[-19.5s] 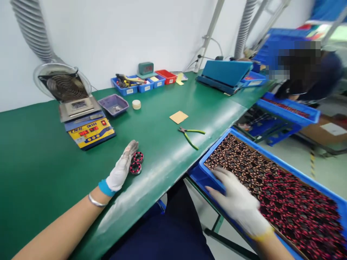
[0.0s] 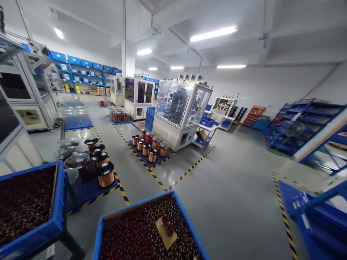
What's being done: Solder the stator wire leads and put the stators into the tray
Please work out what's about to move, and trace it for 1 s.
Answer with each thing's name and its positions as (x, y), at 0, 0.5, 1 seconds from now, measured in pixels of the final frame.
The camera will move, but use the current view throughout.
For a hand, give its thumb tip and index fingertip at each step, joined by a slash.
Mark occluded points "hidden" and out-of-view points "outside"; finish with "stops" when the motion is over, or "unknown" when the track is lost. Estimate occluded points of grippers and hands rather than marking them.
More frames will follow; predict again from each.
blue tray of stators: (149, 235) (131, 214) (121, 204)
small tan cardboard square: (166, 233) (146, 199) (126, 181)
small bunch of red-wound stators: (168, 225) (147, 193) (125, 177)
right hand: (162, 220)/(165, 219) (159, 214)/(165, 218) (142, 190)/(145, 192)

